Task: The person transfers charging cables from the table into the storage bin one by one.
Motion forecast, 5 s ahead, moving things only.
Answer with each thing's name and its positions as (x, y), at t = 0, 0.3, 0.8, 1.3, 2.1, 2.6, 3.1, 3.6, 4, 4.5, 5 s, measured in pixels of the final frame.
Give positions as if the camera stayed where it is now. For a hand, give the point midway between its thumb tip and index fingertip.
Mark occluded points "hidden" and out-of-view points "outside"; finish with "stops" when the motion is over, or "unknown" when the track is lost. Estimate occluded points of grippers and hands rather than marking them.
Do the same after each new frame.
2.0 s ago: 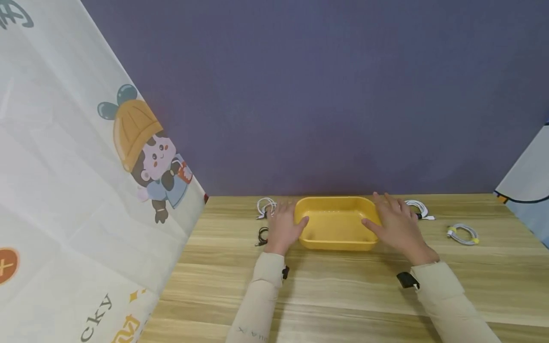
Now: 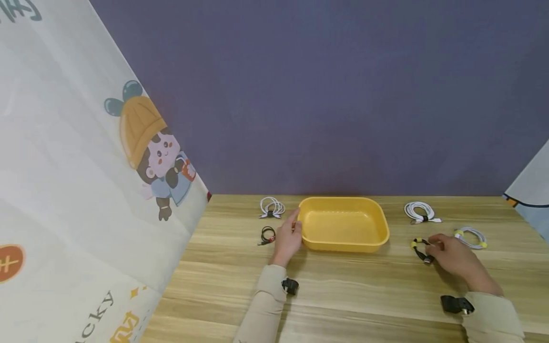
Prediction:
black coiled cable with yellow ties: (423, 251) (423, 252) (424, 253) (423, 255) (423, 252) (422, 244) (419, 237) (416, 233) (413, 230) (409, 229) (408, 220)
right hand: (434, 244) (434, 246) (434, 250) (435, 253) (436, 247) (435, 239) (433, 233) (430, 229) (427, 227) (424, 226) (421, 218)

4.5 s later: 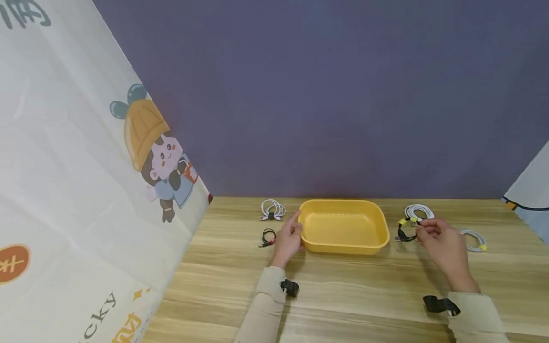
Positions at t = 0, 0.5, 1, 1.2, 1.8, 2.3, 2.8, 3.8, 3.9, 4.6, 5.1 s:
black coiled cable with yellow ties: (408, 230) (406, 222) (404, 221) (402, 226) (394, 227) (390, 228) (383, 226) (377, 222) (376, 222) (371, 227) (369, 231)
right hand: (423, 227) (421, 220) (420, 218) (418, 225) (410, 225) (405, 226) (398, 224) (386, 214) (385, 215) (373, 221) (368, 227)

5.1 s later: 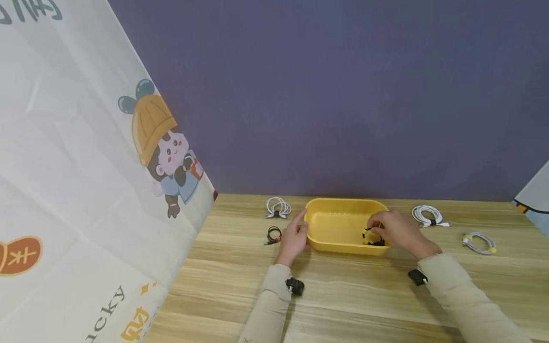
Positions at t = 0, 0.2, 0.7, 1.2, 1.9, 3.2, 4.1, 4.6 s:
right hand: (373, 231) (372, 232) (370, 233) (370, 233) (367, 235) (380, 219) (422, 216) (432, 226)

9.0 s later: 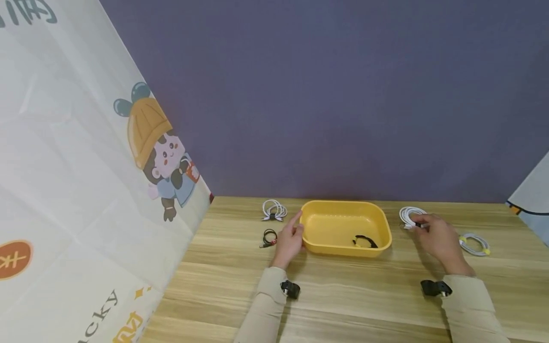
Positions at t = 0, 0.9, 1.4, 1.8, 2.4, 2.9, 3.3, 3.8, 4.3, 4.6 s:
white coiled cable with black strap: (413, 217) (410, 211) (406, 209) (401, 198) (393, 184) (388, 193) (385, 195) (382, 197) (379, 199) (377, 199)
left hand: (305, 218) (306, 219) (305, 219) (309, 213) (314, 204) (312, 208) stops
right hand: (417, 225) (413, 219) (410, 216) (406, 205) (398, 191) (393, 201) (390, 202) (387, 205) (384, 207) (383, 208)

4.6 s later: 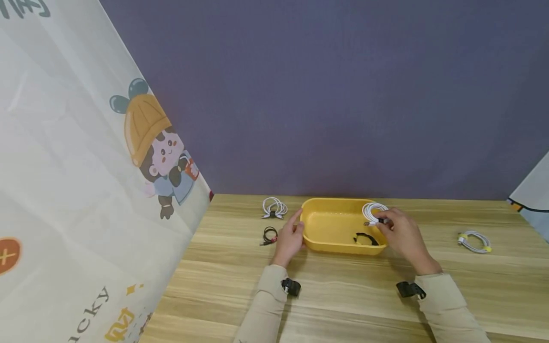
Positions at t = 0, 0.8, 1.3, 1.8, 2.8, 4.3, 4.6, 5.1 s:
white coiled cable with black strap: (375, 213) (372, 209) (369, 210) (365, 212) (363, 210) (360, 212) (360, 205) (361, 203)
left hand: (305, 216) (309, 212) (309, 213) (309, 213) (308, 213) (309, 212) (311, 207) (313, 204)
right hand: (381, 223) (377, 217) (373, 218) (370, 219) (367, 217) (363, 218) (364, 211) (364, 207)

